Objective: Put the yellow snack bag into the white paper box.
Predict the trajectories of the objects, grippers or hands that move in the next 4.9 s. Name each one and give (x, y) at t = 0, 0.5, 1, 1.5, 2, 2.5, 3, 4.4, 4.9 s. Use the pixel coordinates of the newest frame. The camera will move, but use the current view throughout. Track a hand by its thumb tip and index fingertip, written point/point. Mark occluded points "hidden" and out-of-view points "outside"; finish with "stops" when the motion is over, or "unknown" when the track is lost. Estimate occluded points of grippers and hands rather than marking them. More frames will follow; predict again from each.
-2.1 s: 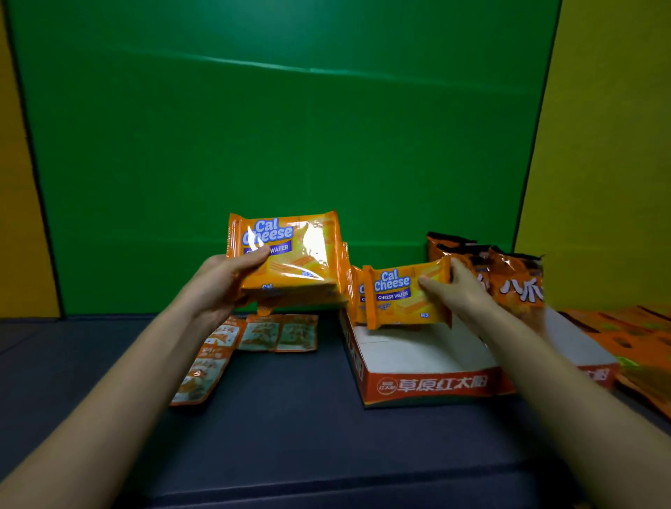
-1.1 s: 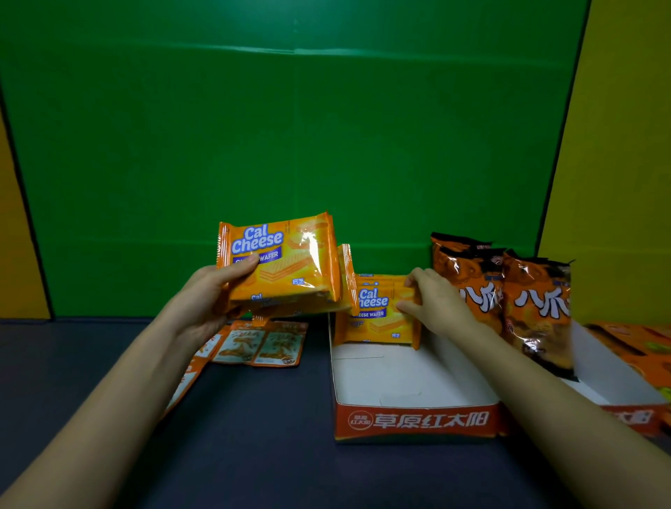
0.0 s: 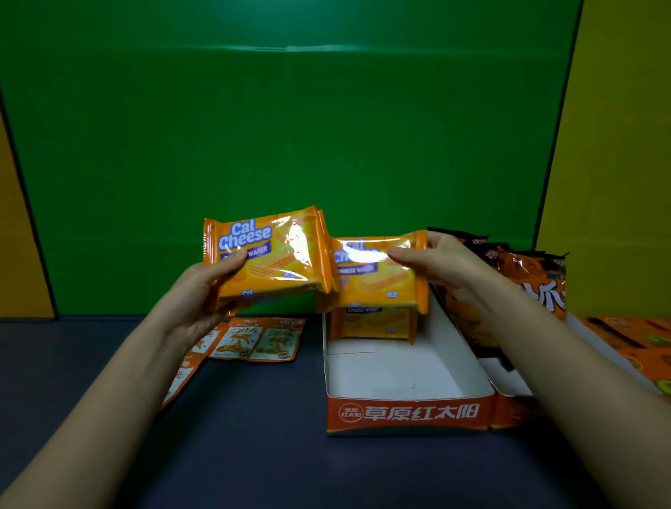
yellow Cal Cheese wafer pack: (373, 274) (380, 314) (374, 321) (375, 341) stops
yellow Cal Cheese wafer pack: (263, 254) (269, 271) (277, 273) (325, 285) (377, 280) (460, 283) (469, 305) (383, 341) (385, 341)
yellow Cal Cheese wafer pack: (275, 294) (277, 310) (284, 313) (319, 326) (307, 290) (372, 301) (379, 314) (380, 302) (380, 302)
left hand: (256, 249)/(259, 260) (257, 269)/(265, 275) (264, 271)/(273, 275) (318, 283)/(318, 286) (320, 275)/(334, 279) (365, 289)/(371, 280) (378, 312)/(358, 299) (336, 282)/(338, 302) (319, 281)/(317, 287)
right hand: (386, 251)/(394, 248) (390, 300)/(391, 286) (387, 305)/(395, 282) (327, 272)/(342, 269) (382, 261)/(384, 262) (476, 250)/(482, 244) (485, 276)/(493, 253) (392, 323)/(408, 297) (394, 296)/(396, 277)

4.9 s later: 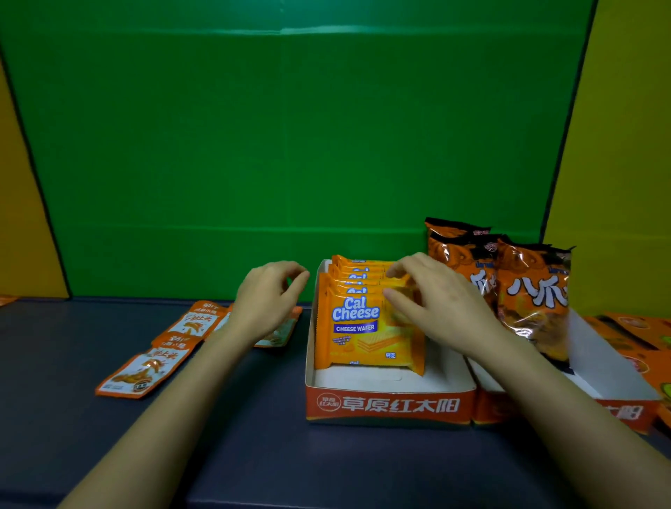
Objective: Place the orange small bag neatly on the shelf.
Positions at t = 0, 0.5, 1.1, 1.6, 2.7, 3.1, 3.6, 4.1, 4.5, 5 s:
small orange snack packet: hidden outside outside outside outside outside outside outside outside (72, 389)
left hand: (309, 269)/(308, 275) (69, 361)/(45, 384) outside outside outside outside outside outside outside outside
right hand: (380, 286)/(384, 267) (126, 351)/(118, 331) outside outside outside outside outside outside outside (77, 373)/(102, 368)

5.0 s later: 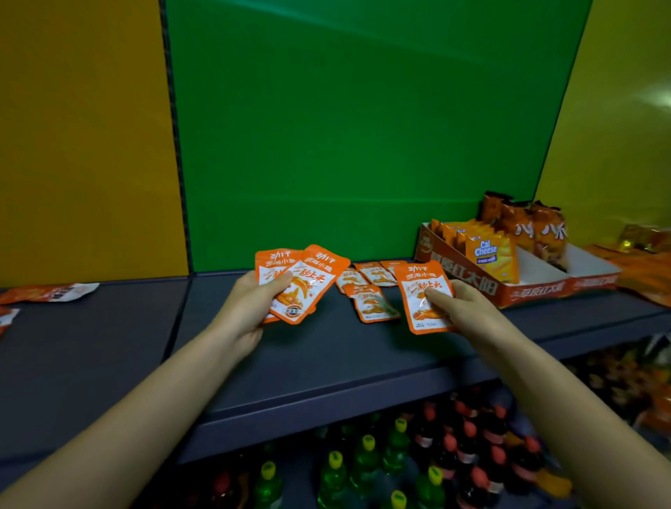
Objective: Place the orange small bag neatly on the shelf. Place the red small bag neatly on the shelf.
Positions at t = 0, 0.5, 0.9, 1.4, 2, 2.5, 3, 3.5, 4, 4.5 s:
small orange snack packet: (427, 298) (414, 291) (403, 294) (411, 297) (411, 297) (411, 297) (411, 297) (411, 297) (411, 297) hidden
small orange snack packet: (308, 284) (356, 253) (349, 258) (397, 264) (433, 288) (431, 297) (435, 293) (435, 293) (435, 293) hidden
small orange snack packet: (275, 273) (329, 244) (326, 247) (377, 250) (373, 278) (384, 300) (397, 321) (407, 330) (407, 330) hidden
left hand: (292, 271)/(295, 270) (341, 243)/(343, 242) (336, 247)/(336, 247) (385, 252)/(382, 250) (359, 267)/(368, 268) (365, 287)/(370, 291) (380, 307)/(372, 308) (371, 291)/(357, 283) (196, 375)/(170, 376) outside
right hand: (422, 289)/(418, 289) (411, 284)/(410, 286) (403, 283)/(413, 289) (406, 248)/(399, 265) (436, 271)/(436, 282) (438, 278)/(437, 286) (439, 270)/(439, 266) (423, 265)/(413, 259) (278, 342)/(253, 318) outside

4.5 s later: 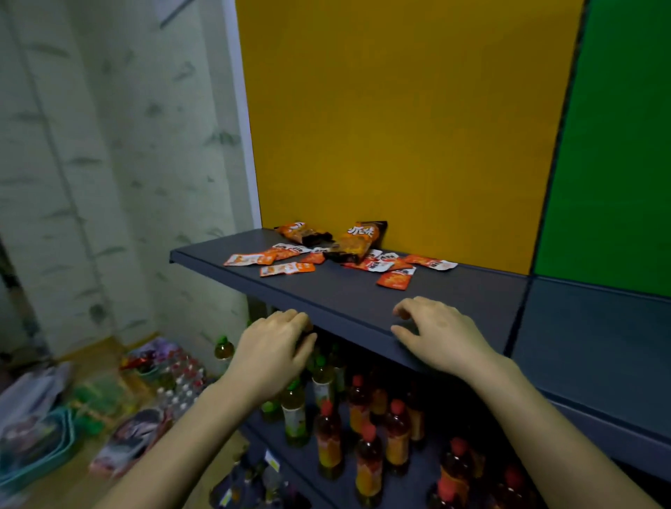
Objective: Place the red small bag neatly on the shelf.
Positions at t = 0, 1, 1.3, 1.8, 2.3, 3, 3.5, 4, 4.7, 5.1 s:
small red snack packet: (396, 277) (396, 277) (400, 274) (412, 270) (414, 262) (432, 244) (444, 239) (443, 236) (446, 253) (570, 282)
small red snack packet: hidden (381, 255) (381, 255) (381, 255) (393, 262) (400, 254) (419, 240) (416, 238) (410, 235) (486, 235)
small red snack packet: hidden (374, 261) (377, 266) (361, 261) (385, 270) (386, 270) (408, 263) (417, 269) (408, 269) (476, 278)
small red snack packet: (430, 262) (430, 262) (430, 262) (430, 262) (430, 262) (430, 262) (446, 268) (456, 276) (402, 276) (459, 287)
left hand: (321, 331)/(310, 326) (370, 258)/(377, 253) (378, 261)/(377, 257) (368, 267)/(370, 254) (384, 248)/(378, 244) (405, 265)/(395, 250) (430, 265)/(431, 246) (437, 271)/(438, 256) (432, 254)/(426, 247) (507, 254)/(491, 247)
right hand: (388, 317)/(388, 301) (377, 265)/(407, 264) (386, 270)/(413, 264) (407, 269)/(431, 264) (416, 265)/(431, 262) (442, 249)/(459, 247) (460, 245)/(478, 245) (467, 244)/(485, 243) (488, 265)/(497, 267) (599, 294)/(614, 294)

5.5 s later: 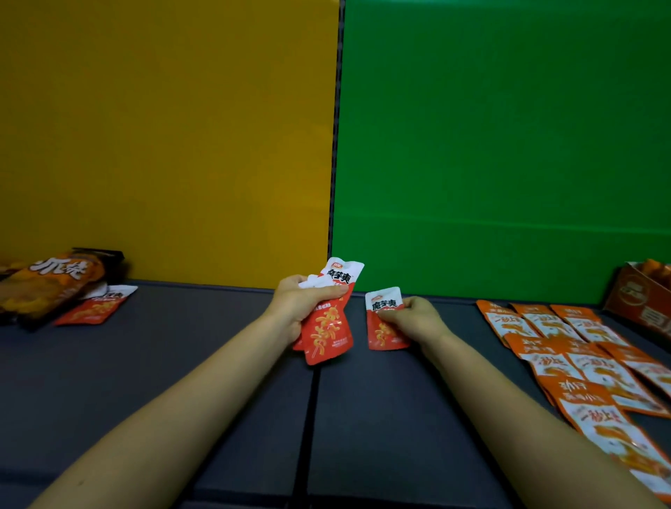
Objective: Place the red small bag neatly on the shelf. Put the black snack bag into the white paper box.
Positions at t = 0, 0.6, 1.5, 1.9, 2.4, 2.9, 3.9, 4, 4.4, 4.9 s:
small red snack packet: (340, 279) (355, 290) (414, 319) stops
small red snack packet: (326, 327) (337, 342) (330, 334) (332, 335) (348, 329) (438, 315) (444, 324) stops
small red snack packet: (300, 339) (313, 352) (306, 345) (307, 347) (326, 350) (359, 331) (376, 349) stops
left hand: (350, 287)/(326, 283) (363, 302)/(342, 295) (350, 294)/(334, 291) (347, 289)/(332, 290) (344, 287)/(345, 294) (353, 302)/(358, 305) (373, 315)/(350, 314) (376, 311)/(356, 311) (314, 304)/(302, 301) (37, 365)/(28, 361)
right hand: (373, 313)/(382, 315) (369, 275)/(363, 293) (414, 299)/(420, 314) (415, 285)/(436, 295) (342, 320)/(391, 336) (445, 305)/(463, 330) (456, 313)/(481, 310) (457, 310)/(476, 309) (371, 300)/(372, 299) (139, 338)/(147, 332)

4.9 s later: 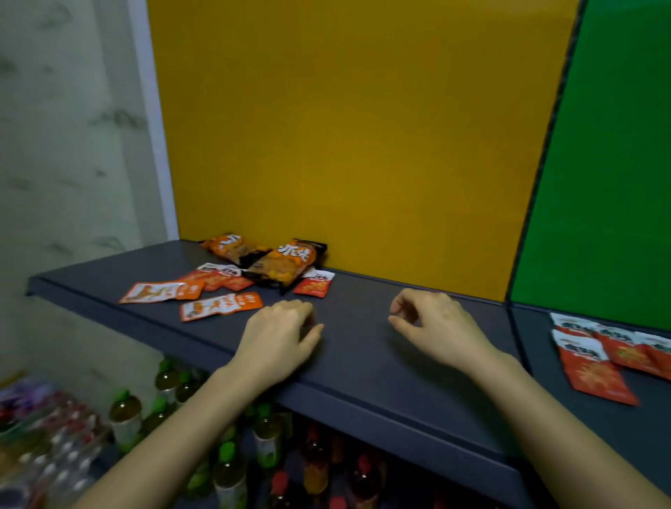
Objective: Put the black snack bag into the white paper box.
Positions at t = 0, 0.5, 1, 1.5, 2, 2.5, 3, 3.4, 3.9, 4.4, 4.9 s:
black and orange snack bag: (285, 263) (285, 263) (293, 270) (292, 269) (293, 264) (350, 263) outside hidden hidden hidden hidden
black and orange snack bag: (234, 249) (234, 249) (234, 249) (229, 242) (234, 233) (266, 211) (525, 340) outside hidden hidden hidden
left hand: (327, 316)/(314, 313) (185, 298)/(185, 300) (199, 247)/(195, 258) (229, 234)/(218, 244) (237, 226)/(238, 228) (259, 191)/(278, 193) (519, 299)/(538, 296) outside unknown
right hand: (386, 311)/(389, 308) (275, 290)/(282, 293) (271, 243)/(297, 265) (262, 251)/(284, 260) (265, 244)/(289, 245) (317, 241)/(354, 242) outside unknown

